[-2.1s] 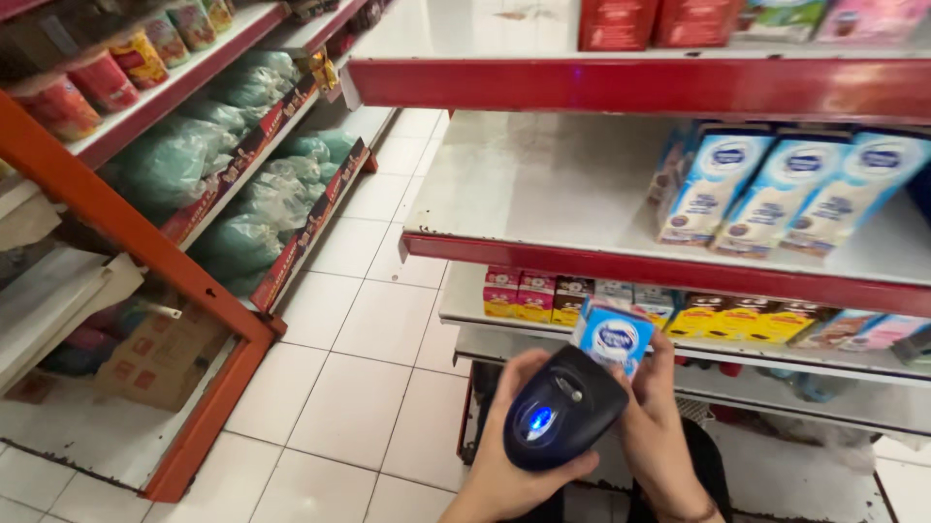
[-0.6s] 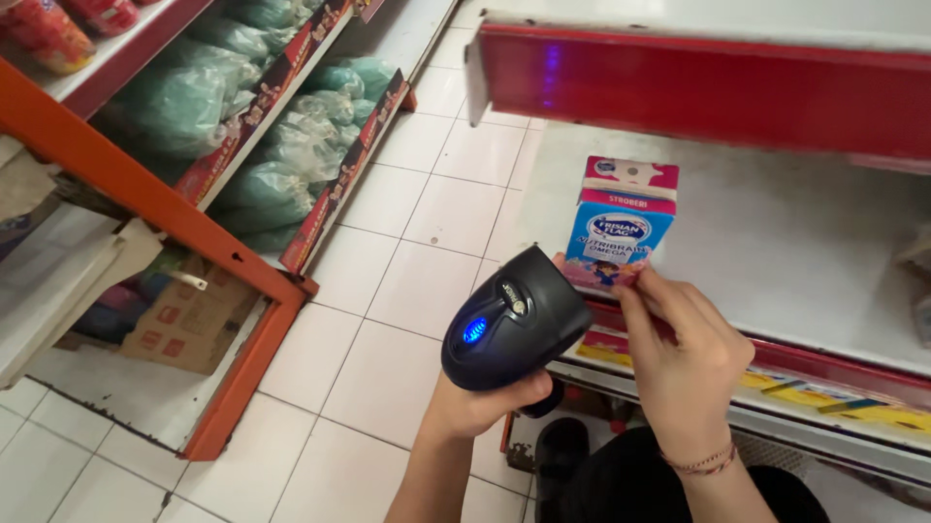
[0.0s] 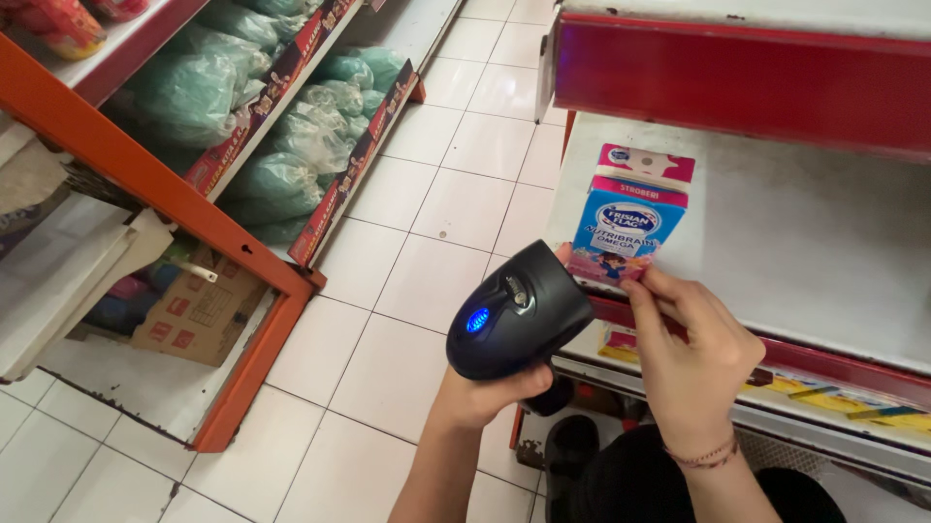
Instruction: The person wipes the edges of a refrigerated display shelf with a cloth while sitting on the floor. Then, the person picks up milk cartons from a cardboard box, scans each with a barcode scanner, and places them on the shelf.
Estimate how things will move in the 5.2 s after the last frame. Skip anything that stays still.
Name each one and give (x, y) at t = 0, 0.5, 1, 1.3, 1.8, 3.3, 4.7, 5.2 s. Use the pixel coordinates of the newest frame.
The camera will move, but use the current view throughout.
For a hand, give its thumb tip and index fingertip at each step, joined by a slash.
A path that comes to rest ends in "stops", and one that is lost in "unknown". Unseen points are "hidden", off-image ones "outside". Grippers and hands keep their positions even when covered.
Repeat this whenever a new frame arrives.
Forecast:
black barcode scanner: (516, 314) (507, 309) (505, 305) (505, 309) (513, 311) outside outside outside
left hand: (553, 380)/(550, 298) (531, 363)/(544, 270) (532, 364)/(553, 257) (532, 371)/(552, 260) (540, 379)/(543, 264) outside outside outside
right hand: (632, 284)/(650, 271) (631, 285)/(649, 265) (625, 285)/(646, 265) (624, 287)/(645, 268) (622, 280)/(641, 258) outside outside outside

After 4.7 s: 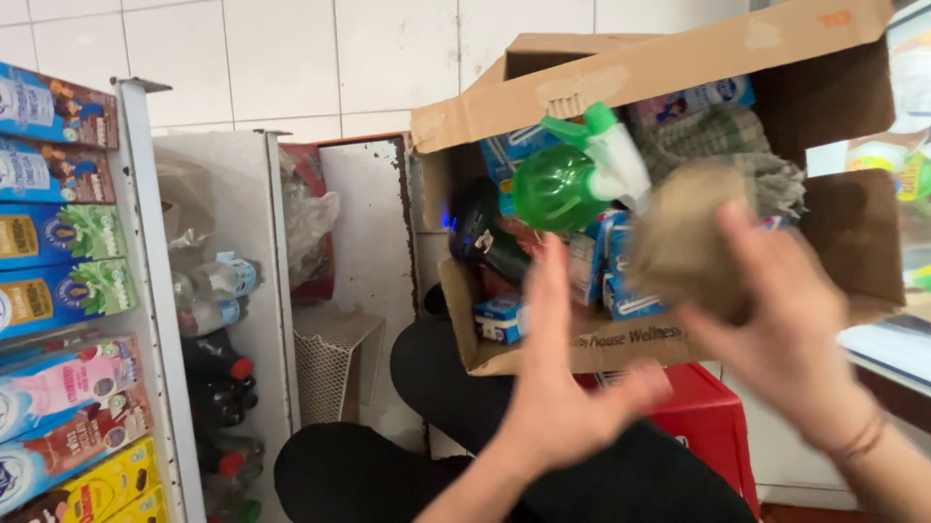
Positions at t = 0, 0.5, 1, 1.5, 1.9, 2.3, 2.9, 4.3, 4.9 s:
blue plain milk carton: (634, 266) (644, 282) (671, 236) (467, 491) outside outside outside outside (871, 482)
beige cloth: (695, 240) (538, 388) (484, 430) outside outside outside outside outside (602, 317)
left hand: (648, 368)/(540, 245) (505, 400)/(511, 344) (414, 440)/(432, 374) outside outside outside outside outside (574, 446)/(593, 392)
right hand: (687, 305)/(720, 204) (643, 293)/(624, 231) (668, 268)/(652, 170) (504, 441)/(447, 452) outside outside outside outside outside/(801, 374)

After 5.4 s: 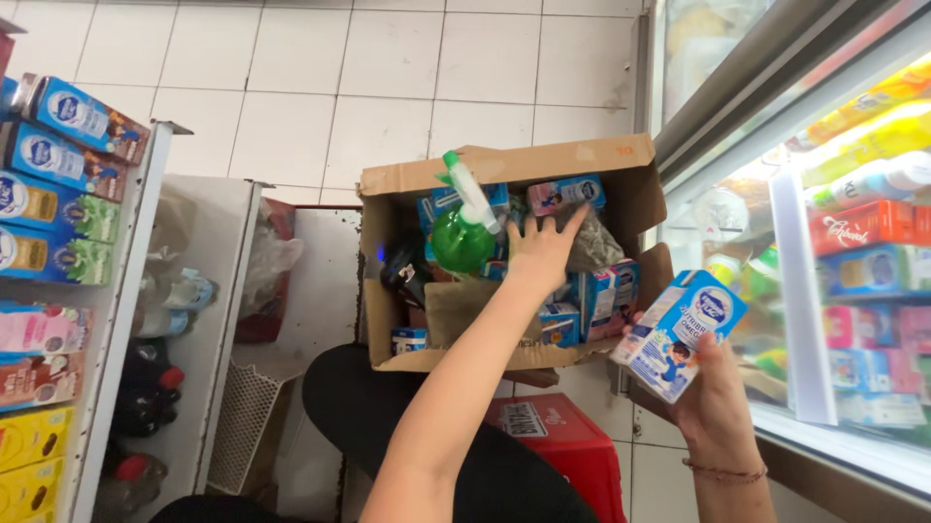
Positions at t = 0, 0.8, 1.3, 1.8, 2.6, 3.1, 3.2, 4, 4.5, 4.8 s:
blue plain milk carton: (679, 334) (500, 331) (371, 478) outside outside outside outside (492, 377) (534, 327) (534, 322)
grey-green checked cloth: (589, 244) (479, 440) outside outside outside outside outside (416, 326) (482, 310) (482, 310)
left hand: (560, 272)/(583, 203) (504, 450)/(489, 395) outside outside outside outside outside (442, 328)/(414, 300) (418, 303)/(426, 303) (439, 284)/(434, 295)
right hand: (707, 330)/(677, 300) (518, 366)/(499, 322) (378, 443)/(343, 404) outside outside outside outside (497, 403)/(489, 361) (528, 341)/(523, 312) (530, 333)/(523, 306)

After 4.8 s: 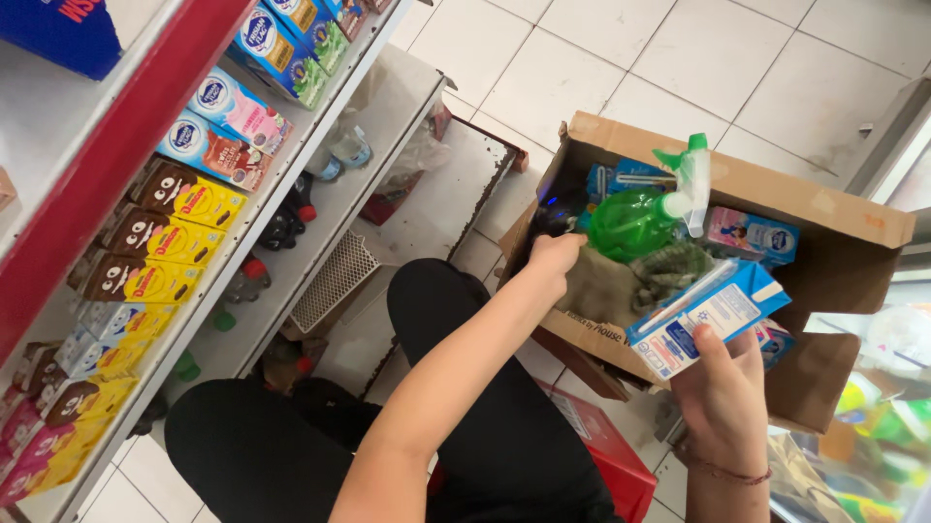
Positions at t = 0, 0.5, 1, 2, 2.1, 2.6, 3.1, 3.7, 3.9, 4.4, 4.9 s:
black barcode scanner: (554, 221) (580, 237) (472, 266) outside outside outside outside outside outside outside outside
blue plain milk carton: (708, 318) (685, 318) (620, 328) outside outside outside outside outside outside outside outside
left hand: (586, 234)/(571, 242) (604, 224)/(603, 232) (503, 314)/(500, 288) outside outside outside outside outside outside outside outside
right hand: (701, 327)/(701, 297) (686, 327)/(680, 303) (645, 333)/(612, 294) outside/(268, 502) outside outside outside outside outside outside outside

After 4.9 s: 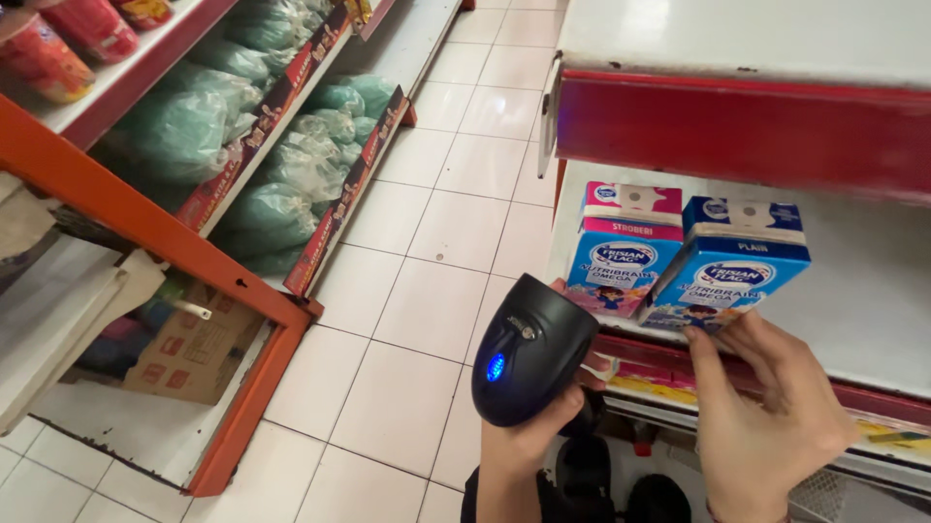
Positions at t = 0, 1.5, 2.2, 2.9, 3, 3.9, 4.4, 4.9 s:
black barcode scanner: (531, 350) (548, 368) (555, 363) (554, 364) (554, 363) (551, 373) outside outside
pink and blue strawberry milk carton: (623, 253) (620, 244) (623, 241) (619, 242) (619, 241) (599, 242) stops
blue plain milk carton: (726, 267) (731, 252) (739, 253) (734, 252) (735, 252) (706, 255) (689, 249) (689, 249)
left hand: (583, 390)/(551, 295) (593, 399)/(551, 284) (602, 398)/(551, 278) (604, 394)/(546, 282) (604, 393)/(547, 277) (598, 415)/(544, 332) outside outside
right hand: (701, 332)/(743, 312) (711, 316)/(734, 304) (698, 317)/(746, 312) (694, 317)/(732, 305) (693, 318)/(734, 304) (670, 320)/(721, 302) outside outside

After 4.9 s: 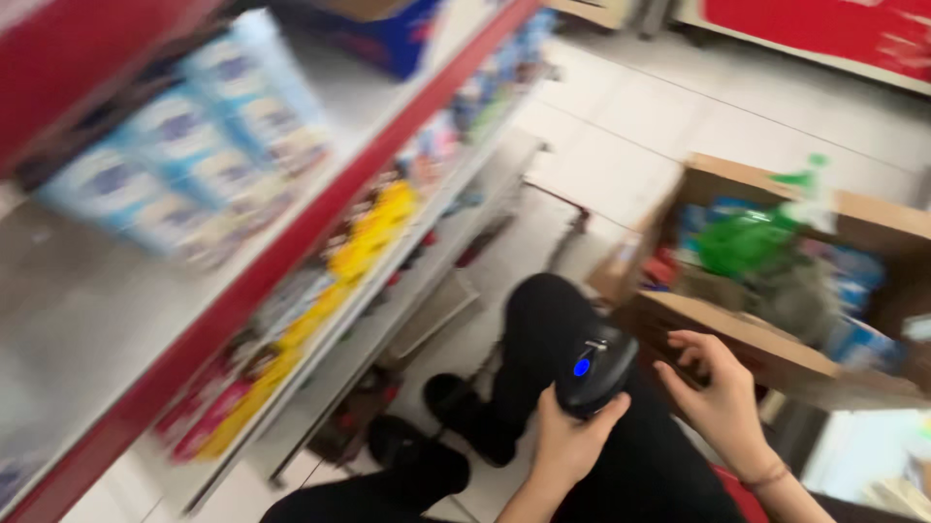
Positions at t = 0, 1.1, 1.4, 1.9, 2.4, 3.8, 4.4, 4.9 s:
black barcode scanner: (595, 370) (786, 322) (774, 320) (688, 362) (476, 491) outside outside outside
pink and blue strawberry milk carton: hidden (867, 317) outside (765, 327) (545, 409) (234, 478) outside outside
left hand: (624, 397)/(613, 383) (813, 349)/(802, 343) (808, 350)/(796, 345) (727, 403)/(735, 355) outside/(502, 435) outside outside outside
right hand: (661, 365)/(674, 332) (866, 333)/(869, 298) outside (805, 328)/(772, 282) (571, 422)/(510, 390) outside/(245, 468) outside outside

